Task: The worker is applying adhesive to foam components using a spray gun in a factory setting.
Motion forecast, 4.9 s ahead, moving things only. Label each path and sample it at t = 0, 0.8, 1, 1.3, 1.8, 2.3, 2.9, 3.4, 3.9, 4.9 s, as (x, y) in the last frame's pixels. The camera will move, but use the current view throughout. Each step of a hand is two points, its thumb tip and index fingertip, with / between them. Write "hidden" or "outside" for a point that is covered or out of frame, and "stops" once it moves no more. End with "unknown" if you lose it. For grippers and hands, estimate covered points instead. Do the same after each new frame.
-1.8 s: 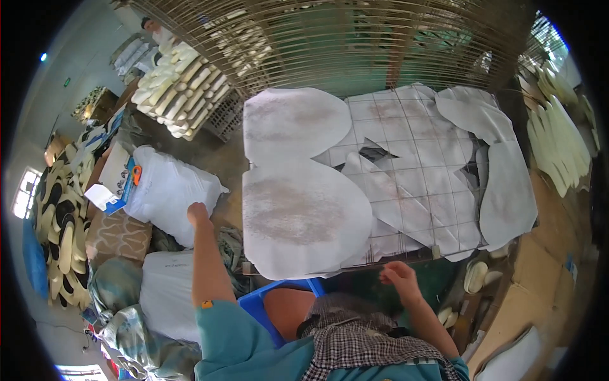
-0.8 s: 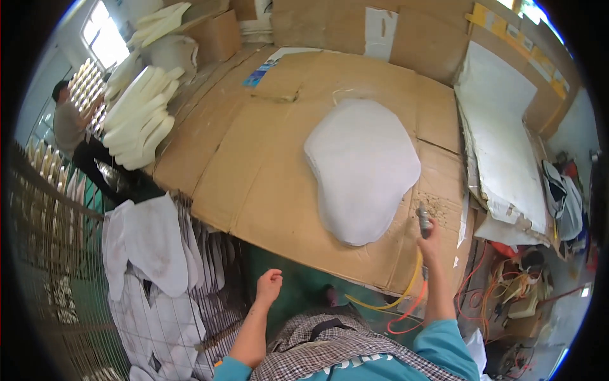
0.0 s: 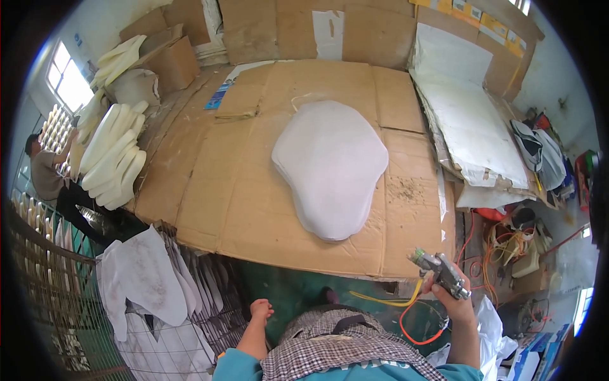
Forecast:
metal spray gun: (442, 272) (466, 279) (458, 290) (469, 259) (466, 240) (468, 265) (472, 268) (478, 270) (471, 289) (474, 278)
white-backed seat cover piece: (330, 169) (330, 169) (330, 169) (331, 168) (330, 165) (331, 165) (322, 171) (218, 267) (207, 280) (219, 283)
left hand: (267, 304)/(268, 301) (277, 272)/(276, 268) (289, 248)/(288, 243) (311, 222)/(302, 215) (314, 220)/(310, 223) (316, 218)/(310, 219) (262, 209)/(268, 187) (182, 293)/(193, 254) (154, 328)/(162, 297) (146, 290)/(159, 259)
right hand: (437, 283)/(440, 259) (457, 291)/(463, 264) (448, 304)/(450, 276) (456, 277)/(461, 251) (455, 256)/(459, 234) (455, 282)/(458, 258) (462, 282)/(466, 255) (466, 285)/(472, 260) (463, 302)/(469, 273) (464, 290)/(469, 264)

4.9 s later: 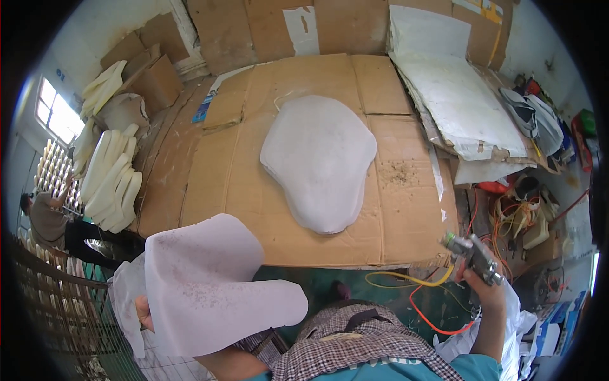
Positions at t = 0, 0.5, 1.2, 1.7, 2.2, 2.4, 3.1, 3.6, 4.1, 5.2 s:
metal spray gun: (476, 257) (474, 234) (426, 167) (376, 190) stops
white-backed seat cover piece: (214, 286) (216, 276) (203, 279) (197, 310) (152, 373) outside (167, 374) stops
white-backed seat cover piece: (319, 162) (319, 162) (319, 162) (319, 162) (319, 162) (319, 162) (319, 162) (319, 162) (317, 157) (252, 243)
left hand: (146, 298)/(157, 269) (147, 295)/(161, 269) (144, 296)/(154, 289) (132, 360)/(126, 341) outside outside outside (159, 362)/(157, 359) (298, 249)/(299, 246) (213, 294)/(208, 284)
right hand: (466, 271)/(468, 242) (463, 252)/(466, 223) (418, 180)/(419, 174) (276, 258)/(266, 262) (143, 306)/(134, 295) (120, 332)/(110, 322) (169, 338)/(162, 329) (297, 231)/(297, 224) (327, 223)/(330, 220) (288, 175)/(288, 174)

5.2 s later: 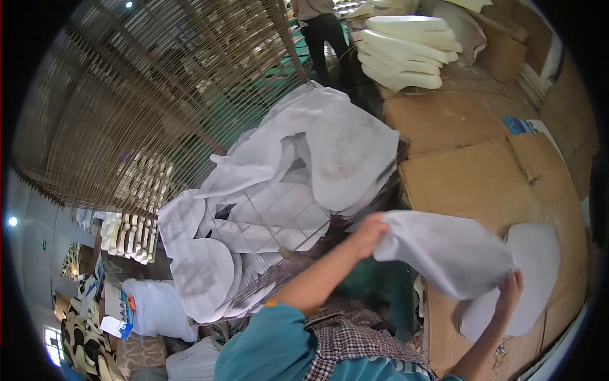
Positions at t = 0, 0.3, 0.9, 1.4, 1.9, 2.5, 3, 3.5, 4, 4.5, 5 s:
white-backed seat cover piece: (445, 252) (301, 192) (274, 214) (272, 220) (271, 218) (274, 212) (279, 214) (275, 209) stops
hinged wire rack shelf: (167, 100) (167, 100) (167, 100) (167, 100) (167, 100) (167, 100) (167, 100) (145, 99) (146, 94) (191, 163) (259, 203)
left hand: (389, 231)/(397, 220) (225, 180)/(226, 170) (214, 230)/(214, 227) (208, 231)/(209, 230) (208, 233)/(209, 232) (282, 254)/(286, 253) (278, 254)/(280, 253) (120, 130)/(108, 124) (128, 133)/(119, 125) (218, 233)/(205, 222) (280, 233)/(265, 221)
right hand: (509, 272)/(510, 271) (404, 185)/(407, 180) (316, 233)/(317, 232) (319, 226)/(322, 228) (320, 216)/(319, 216) (316, 213)/(317, 210) (312, 234)/(312, 238) (339, 229)/(339, 229) (365, 234)/(364, 233) (408, 259)/(407, 255) (487, 337)/(495, 336)

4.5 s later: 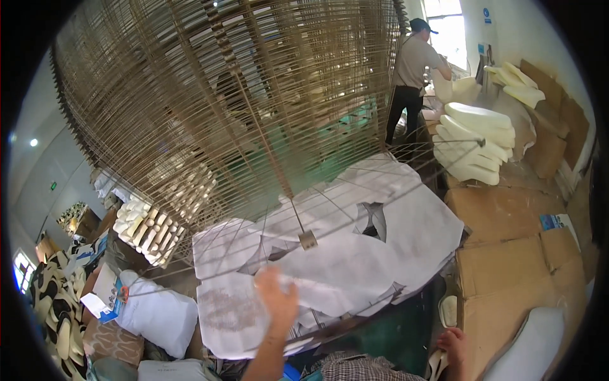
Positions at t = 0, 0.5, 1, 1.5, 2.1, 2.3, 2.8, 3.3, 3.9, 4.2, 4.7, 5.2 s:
white-backed seat cover piece: (528, 348) (528, 348) (528, 348) (528, 348) (528, 348) (528, 348) (528, 348) (529, 360) (530, 361) (530, 361) (533, 361) (544, 341)
hinged wire rack shelf: (290, 205) (363, 281) (405, 290) (484, 284) stops
left hand: (294, 284)/(284, 270) (351, 297)/(340, 282) (390, 310)/(387, 293) (414, 353)/(416, 350) (405, 344)/(406, 343) (415, 343)/(417, 341) (458, 350)/(458, 349) (487, 369)/(492, 359) (491, 365)/(489, 364) (488, 367)/(487, 361) (490, 380)/(492, 374) (553, 309)/(556, 292)
right hand: (450, 334)/(449, 331) outside unknown

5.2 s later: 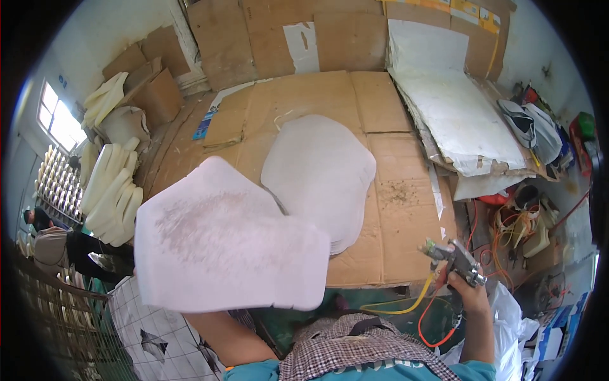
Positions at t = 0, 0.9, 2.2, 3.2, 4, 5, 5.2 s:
metal spray gun: (457, 261) (469, 271) (461, 273) (403, 201) hidden (389, 215) (389, 215)
white-backed seat cover piece: (228, 243) (195, 293) (206, 285) (204, 277) (158, 302) (121, 320) (121, 320)
left hand: (163, 263)/(169, 227) (135, 298)/(140, 295) (151, 290)/(162, 265) (151, 274)/(159, 269) (117, 348)/(114, 341) (144, 337)/(142, 332) (204, 288)/(204, 281)
right hand: (452, 275)/(450, 256) (457, 287)/(460, 262) (444, 297)/(449, 265) (387, 211)/(391, 197) (174, 231)/(169, 221) (234, 238)/(235, 233) (314, 237)/(316, 231)

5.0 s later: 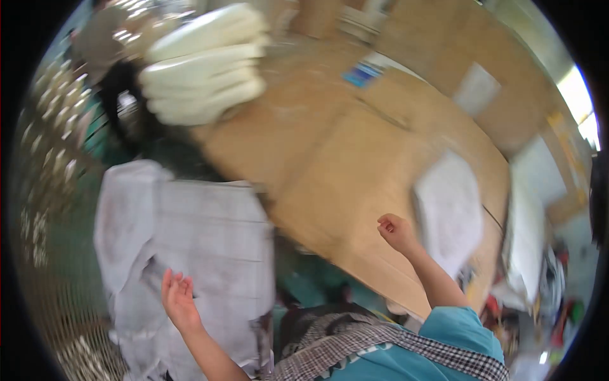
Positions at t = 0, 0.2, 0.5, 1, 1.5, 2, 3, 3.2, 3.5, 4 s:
white-backed seat cover piece: (449, 211) (449, 221) (447, 219) (448, 226) (418, 238) (256, 240) (148, 231) (221, 240) (236, 233) (227, 237)
left hand: (177, 281)/(172, 269) (319, 264)/(315, 253) (404, 277)/(401, 271) (415, 278)/(412, 272) (394, 274)/(393, 258) (194, 313)/(175, 288) (143, 322)/(128, 303) (201, 319)/(192, 304) (201, 302)/(184, 292) (190, 273)/(181, 258)
right hand: (380, 229)/(381, 224) (430, 269)/(434, 265) (432, 273)/(435, 272) (425, 274)/(425, 271) (465, 223)/(464, 224) (323, 109)/(320, 108) (189, 110)/(188, 109) (228, 151)/(227, 151) (239, 165)/(241, 162) (247, 182)/(245, 163)

